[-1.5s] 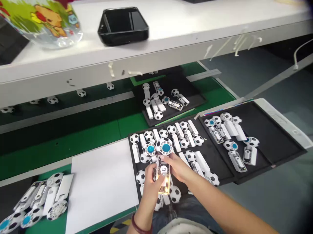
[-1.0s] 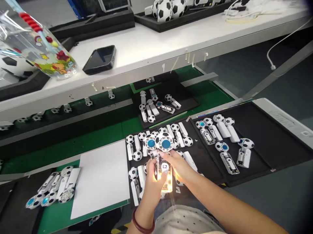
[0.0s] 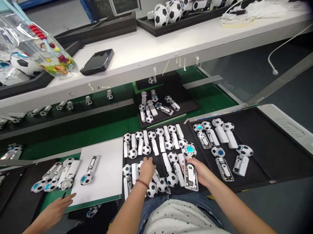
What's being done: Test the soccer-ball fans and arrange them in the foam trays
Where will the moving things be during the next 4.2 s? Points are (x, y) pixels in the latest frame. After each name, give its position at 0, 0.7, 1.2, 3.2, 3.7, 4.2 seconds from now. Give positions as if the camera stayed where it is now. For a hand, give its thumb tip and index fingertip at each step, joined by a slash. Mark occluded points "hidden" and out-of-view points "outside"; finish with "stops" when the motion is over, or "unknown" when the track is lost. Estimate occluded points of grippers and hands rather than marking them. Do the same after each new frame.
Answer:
soccer-ball handheld fan: (158, 179) (157, 171) (159, 173) stops
soccer-ball handheld fan: (190, 167) (201, 154) hidden (172, 166) (194, 164) (192, 168)
left hand: (156, 167)/(154, 164) (154, 159)/(154, 153) (160, 192)/(162, 181) unknown
right hand: (185, 158)/(186, 159) (199, 148)/(198, 148) (184, 128)/(187, 127) (169, 174)/(174, 168) (197, 173)/(200, 167) (192, 174)/(196, 163)

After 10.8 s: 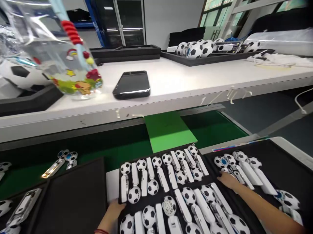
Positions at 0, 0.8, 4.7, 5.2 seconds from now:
empty black foam tray: hidden hidden (189, 189) (172, 143)
black foam tray with several fans: (54, 205) (54, 205) (54, 205) outside
left hand: (123, 202)/(123, 197) (120, 202)/(117, 202) (120, 208)/(119, 196) (102, 217)/(100, 209)
right hand: (217, 174)/(217, 173) (208, 170)/(210, 169) (246, 179)/(244, 176) (180, 186)/(176, 179)

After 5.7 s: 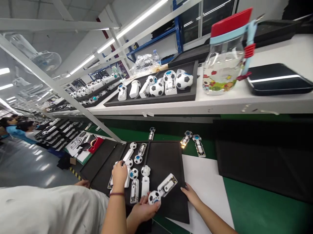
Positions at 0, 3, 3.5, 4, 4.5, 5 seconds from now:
black foam tray with several fans: (149, 179) outside stops
soccer-ball handheld fan: (185, 140) (202, 138) (227, 166) outside outside (139, 211)
soccer-ball handheld fan: (199, 146) (216, 147) (281, 197) outside outside (179, 230)
left hand: (127, 165)/(125, 162) (204, 144)/(200, 144) (207, 153)/(216, 162) outside/(215, 228) outside/(163, 196) (148, 221)/(148, 178)
right hand: (181, 187)/(181, 182) (209, 136)/(210, 131) (310, 183)/(293, 158) outside outside/(211, 212) outside/(180, 194)

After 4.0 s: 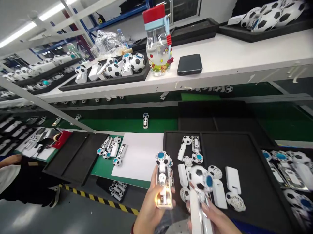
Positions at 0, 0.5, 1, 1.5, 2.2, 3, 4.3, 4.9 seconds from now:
soccer-ball handheld fan: (164, 180) (111, 167) (98, 158) (102, 143) (97, 141) (97, 149) hidden (166, 140)
soccer-ball handheld fan: (202, 198) (137, 173) (116, 164) (118, 148) (118, 147) (125, 161) (304, 197) (173, 144)
left hand: (163, 180)/(156, 167) (114, 176)/(117, 153) (99, 165)/(106, 145) (99, 149)/(107, 134) (94, 149)/(105, 134) (92, 158)/(104, 139) unknown
right hand: (195, 197)/(185, 185) (133, 185)/(146, 152) (109, 173)/(127, 147) (111, 155)/(129, 134) (108, 153)/(128, 132) (110, 170)/(136, 144) (273, 154)/(251, 145) (171, 142)/(169, 144)

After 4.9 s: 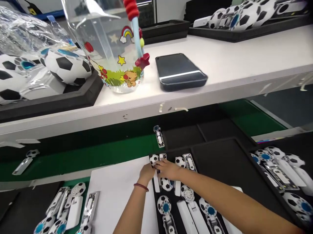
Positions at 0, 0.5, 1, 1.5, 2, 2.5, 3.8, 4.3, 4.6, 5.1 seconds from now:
soccer-ball handheld fan: (159, 136) (158, 135) (176, 182) (191, 221) outside outside hidden hidden hidden outside
left hand: (155, 161)/(154, 160) (161, 132)/(160, 132) (192, 213)/(175, 167) unknown
right hand: (163, 174)/(160, 177) (185, 165)/(180, 157) (168, 156)/(170, 130) unknown

